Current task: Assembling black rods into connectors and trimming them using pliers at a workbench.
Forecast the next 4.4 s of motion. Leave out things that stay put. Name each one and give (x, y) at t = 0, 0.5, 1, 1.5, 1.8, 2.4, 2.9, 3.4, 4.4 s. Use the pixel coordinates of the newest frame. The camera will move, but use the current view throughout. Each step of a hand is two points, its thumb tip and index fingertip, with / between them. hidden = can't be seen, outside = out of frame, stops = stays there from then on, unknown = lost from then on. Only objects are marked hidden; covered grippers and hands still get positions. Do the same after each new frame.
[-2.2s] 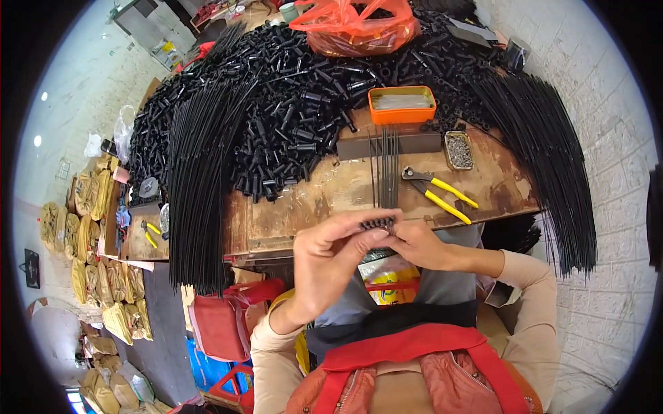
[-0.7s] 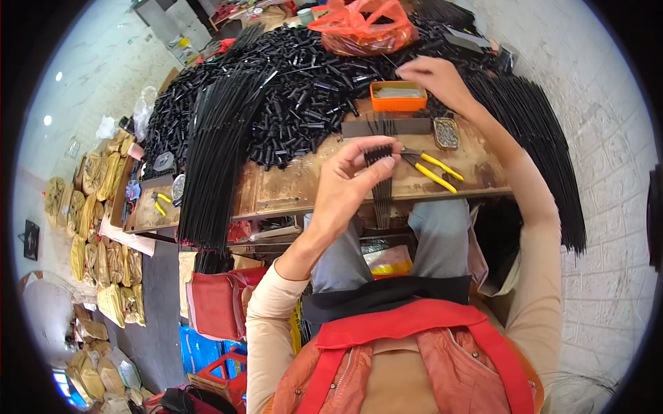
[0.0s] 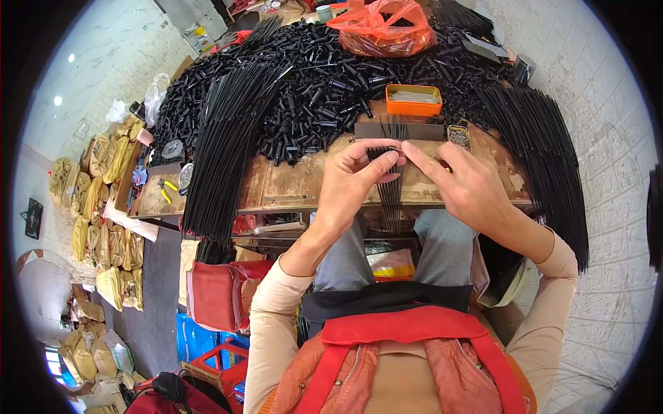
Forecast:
thin metal wire: (400, 150) (398, 150) (407, 154) (402, 158) (398, 154) (401, 177) (392, 203) (388, 205) hidden
left hand: (391, 156)/(398, 145) (388, 155)/(395, 144) (395, 162)/(402, 150) (401, 171)/(409, 154) (399, 169)/(405, 147) (398, 214)/(407, 175) stops
right hand: (442, 174)/(410, 147) (441, 178)/(408, 147) (441, 174)/(426, 147) (437, 177)/(421, 153) (446, 172)/(429, 145) (423, 98)/(422, 97) (422, 100)/(419, 98) (428, 124)/(425, 119) (417, 125)/(408, 117)

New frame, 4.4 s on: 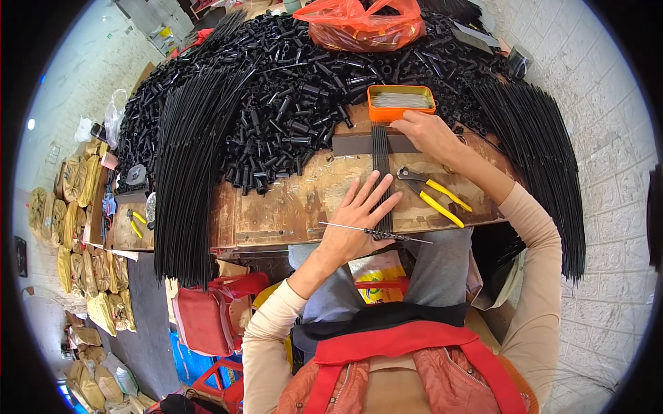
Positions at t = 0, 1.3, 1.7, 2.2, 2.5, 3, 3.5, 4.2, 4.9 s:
bundle of black umbrella ribs: hidden (380, 189) (381, 233) stops
thin metal wire: hidden (372, 220) (372, 332) (372, 335) stops
thin metal wire: hidden (392, 99) (380, 131) (375, 132) stops
right hand: (405, 132)/(394, 123) (410, 96)/(406, 96) (405, 132)/(394, 127) (407, 136)/(392, 129) (406, 135)/(391, 129) (407, 134)/(393, 129) (406, 135)/(392, 129) (401, 135)/(389, 130) (402, 131)/(402, 128)

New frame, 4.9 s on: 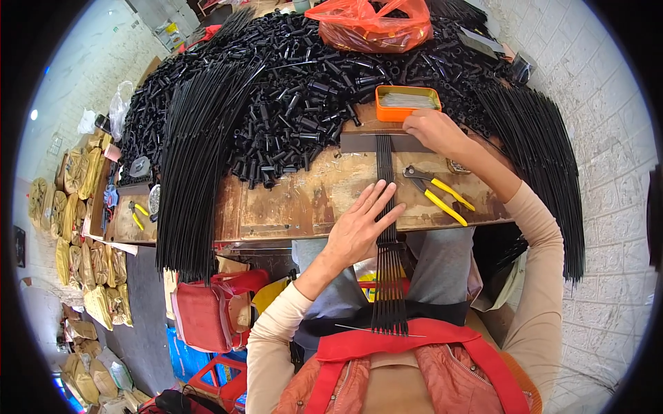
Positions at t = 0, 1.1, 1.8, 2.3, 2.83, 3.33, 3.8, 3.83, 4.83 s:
bundle of black umbrella ribs: (387, 234) (470, 172) (422, 229) (388, 239) (385, 235) (386, 233) (388, 233) (388, 232) (396, 277)
black plastic sleeve connector: hidden hidden hidden hidden hidden (289, 124) (323, 154) (326, 157) (468, 305)
left hand: (374, 231)/(404, 204) (453, 240)/(457, 245) (424, 245)/(422, 213) (381, 304)/(385, 292) (309, 131)/(313, 126) (293, 131)/(285, 131) (314, 155)/(299, 147) (315, 154)/(300, 145) (465, 324)/(469, 307)
right hand: (409, 131)/(409, 128) (512, 28)/(462, 34) (463, 147)/(437, 188) (383, 255)/(379, 263) (376, 240)/(372, 237) (377, 238)/(372, 236) (380, 236)/(375, 232) (380, 235)/(375, 232) (401, 264)/(389, 257)

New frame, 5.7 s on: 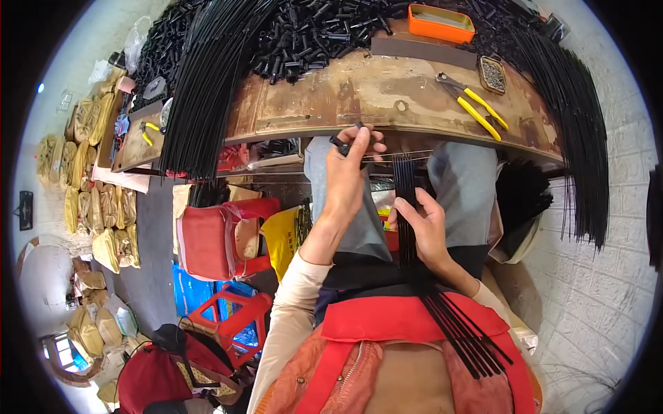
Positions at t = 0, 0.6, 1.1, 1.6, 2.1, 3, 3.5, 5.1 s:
black plastic sleeve connector: (359, 127) (350, 128) (361, 146) (367, 148) (368, 151) (376, 152) (370, 152) (380, 157)
black plastic cap connector: (340, 145) (333, 151) (332, 163) (337, 163) (338, 165) (341, 168) (336, 167) (343, 168)
left hand: (362, 131)/(368, 130) (354, 132)/(358, 131) (358, 151)/(366, 147) (363, 154)/(372, 147) (366, 155)/(366, 137) (371, 158)/(371, 138) (366, 159)/(363, 140) (372, 163)/(377, 150)

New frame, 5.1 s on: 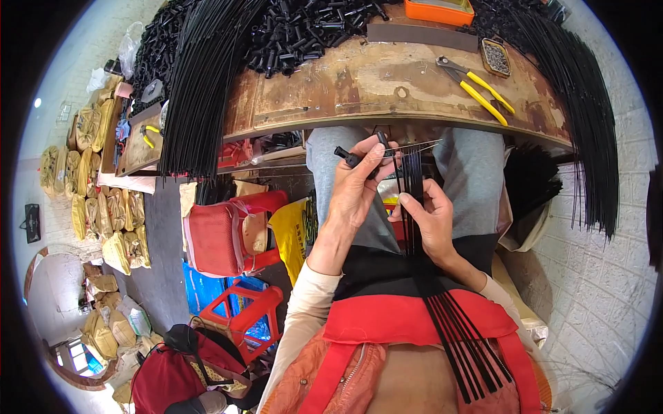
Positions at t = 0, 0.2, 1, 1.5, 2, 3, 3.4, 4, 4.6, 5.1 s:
thin metal wire: (409, 146) (409, 146) (406, 148) (402, 147) (410, 151) (416, 152) (414, 151) (409, 152) (399, 155) (405, 154)
black plastic sleeve connector: (384, 144) (384, 144) (386, 147) (384, 147) (389, 152) (399, 150) (399, 148) (395, 147) (385, 152) (382, 153)
black plastic cap connector: (347, 156) (348, 157) (346, 166) (349, 168) (357, 169) (394, 127) (395, 120) (387, 120) (378, 127) (374, 128)
left hand: (376, 150)/(381, 137) (376, 150)/(382, 139) (387, 165)/(384, 145) (382, 163)/(385, 144) (379, 166)/(397, 159) (398, 138)/(418, 135) (401, 137)/(398, 123) (391, 136)/(393, 120) (373, 140)/(369, 127) (385, 172)/(355, 125)

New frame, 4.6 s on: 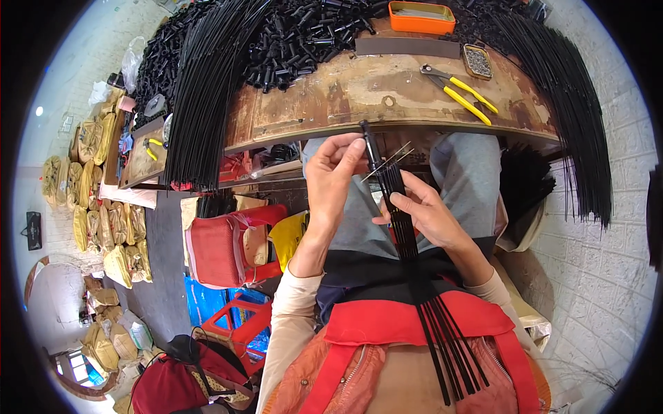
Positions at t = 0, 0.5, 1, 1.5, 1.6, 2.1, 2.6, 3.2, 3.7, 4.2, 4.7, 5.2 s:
bundle of black umbrella ribs: (412, 267) (412, 269) (413, 266) (375, 189) (366, 183) (350, 168) (347, 169) (345, 175) (348, 189) (352, 165) stops
thin metal wire: (393, 164) (396, 162) (393, 160) (389, 145) (387, 147) (365, 132) (357, 132) (354, 138) (345, 148) (379, 133) (378, 134) (371, 129)
thin metal wire: (388, 159) (394, 159) (391, 157) (388, 142) (384, 143) hidden hidden hidden hidden (378, 129) (376, 130) hidden
black plastic sleeve connector: (375, 157) (373, 159) (374, 160) (355, 142) (354, 142) (338, 130) (330, 131) (328, 141) (325, 151) (355, 122) stops
black plastic cap connector: (368, 135) (364, 135) (364, 137) (344, 116) (340, 116) (323, 103) (314, 106) (312, 117) (306, 126) (347, 93) stops
left hand: (364, 147)/(360, 136) (375, 176)/(347, 134) (371, 174)/(369, 134) (359, 167)/(355, 145) (358, 163)/(355, 143) (342, 155)/(345, 133) (340, 153)/(339, 130) (337, 166)/(335, 138) (330, 169)/(335, 140) (371, 161)/(363, 140) (364, 151)/(361, 141) (365, 145)/(364, 137)
right hand: (394, 195)/(381, 179) (393, 197)/(380, 179) (395, 197)/(378, 183) (382, 180)/(375, 156) (378, 180)/(373, 161) (365, 169)/(360, 161) (361, 168)/(353, 163) (358, 171)/(352, 167) (357, 181)/(352, 179) (371, 170)/(369, 161) (374, 167)/(375, 159) (373, 159)/(370, 155)

